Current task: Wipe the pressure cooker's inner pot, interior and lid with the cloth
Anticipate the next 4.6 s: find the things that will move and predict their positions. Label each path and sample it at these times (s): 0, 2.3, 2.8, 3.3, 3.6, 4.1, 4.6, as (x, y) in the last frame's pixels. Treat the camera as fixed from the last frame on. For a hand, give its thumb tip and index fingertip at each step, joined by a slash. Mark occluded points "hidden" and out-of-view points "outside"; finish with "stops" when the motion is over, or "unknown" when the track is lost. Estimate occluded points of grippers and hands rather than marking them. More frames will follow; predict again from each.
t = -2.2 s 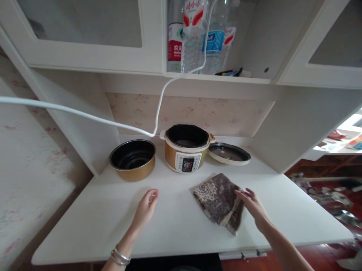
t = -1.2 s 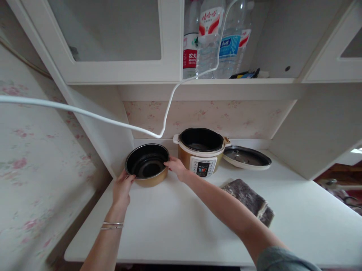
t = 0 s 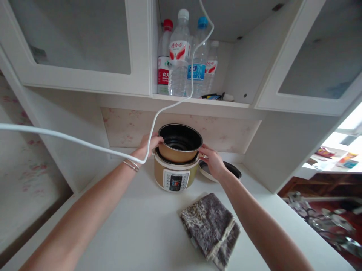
gold inner pot with black lining: (180, 143) (178, 151) (178, 151) (178, 151) (178, 151) (178, 151) hidden
white and brown cooker lid: (226, 171) (223, 174) (222, 171) (220, 167) (216, 169) (203, 155) (177, 152)
left hand: (164, 140)/(163, 137) (156, 152)/(158, 147) (156, 153)/(159, 146) (156, 153)/(158, 147) (156, 153)/(158, 147) (153, 150)/(156, 146) (151, 149)/(152, 145)
right hand: (200, 149)/(197, 146) (222, 177)/(226, 172) unknown

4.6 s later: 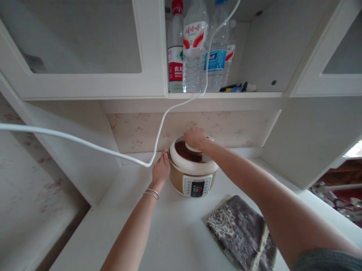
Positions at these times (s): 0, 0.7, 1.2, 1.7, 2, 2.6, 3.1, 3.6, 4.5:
white and brown cooker lid: (193, 154) (193, 153) (191, 154) (193, 156) (192, 156) (209, 155) stops
gray-brown patterned cloth: (240, 233) (240, 233) (240, 233) (240, 233) (240, 233) (239, 231) (244, 189) (224, 176) (186, 152)
left hand: (167, 155)/(166, 150) (168, 156)/(168, 153) (169, 157)/(168, 153) (169, 156)/(167, 151) (169, 157)/(168, 152) (169, 162)/(168, 158) (183, 171)/(184, 157) (191, 173)/(190, 158) (199, 164)/(190, 151)
right hand: (184, 135)/(187, 137) (184, 137)/(186, 136) (180, 139)/(183, 137) (183, 141)/(185, 141) (182, 141)/(184, 140) (232, 248)/(231, 221) (248, 192)/(245, 183) unknown

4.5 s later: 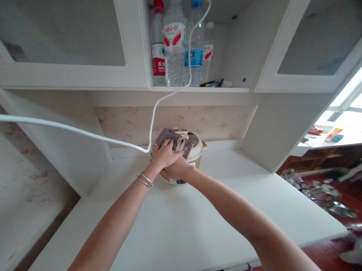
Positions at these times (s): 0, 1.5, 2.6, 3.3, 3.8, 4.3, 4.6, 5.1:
gray-brown patterned cloth: (173, 142) (181, 130) (197, 141) (174, 143) (170, 131) (172, 132) (177, 142) (197, 139)
left hand: (182, 151)/(176, 141) (185, 124)/(185, 122) (209, 140)/(206, 137) (171, 150)/(171, 140) (175, 124)/(174, 125) (174, 127)/(172, 128) (177, 151)/(180, 142) (209, 141)/(207, 138)
right hand: (161, 168)/(158, 162) (213, 193)/(212, 188) stops

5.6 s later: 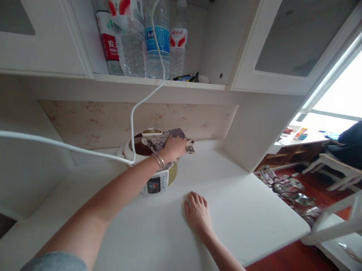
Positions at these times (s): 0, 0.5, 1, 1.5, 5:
gray-brown patterned cloth: (171, 144) (174, 191) (206, 218) (225, 205) (230, 216)
left hand: (184, 146)/(184, 144) (187, 201)/(193, 188) (159, 201)/(162, 195) (118, 170)/(120, 167) (123, 215)/(129, 213)
right hand: (188, 201)/(187, 196) (192, 202)/(184, 193) (210, 197)/(203, 206) (237, 189)/(242, 186) unknown

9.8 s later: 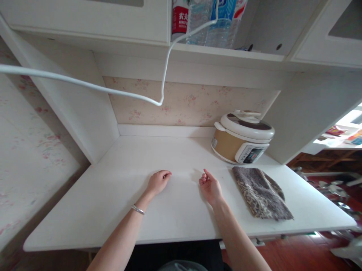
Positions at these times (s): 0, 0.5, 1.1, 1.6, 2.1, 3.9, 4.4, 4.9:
white and brown cooker lid: (247, 126) (247, 126) (247, 126) (247, 126) (247, 126) (235, 123) (191, 121) (142, 118)
gold and white pressure cooker body: (240, 148) (240, 148) (240, 148) (240, 148) (240, 148) (229, 147) (190, 145) (145, 144)
left hand: (170, 174)/(172, 175) (170, 174)/(172, 175) (170, 175)/(172, 175) (170, 175)/(172, 176) (170, 175)/(172, 176) (204, 124)/(206, 127) unknown
right hand: (205, 171)/(206, 172) (205, 171)/(207, 171) (203, 170)/(202, 172) (205, 170)/(203, 175) (203, 170)/(201, 174) (208, 168)/(204, 169) (216, 167)/(214, 177) (211, 168)/(210, 176)

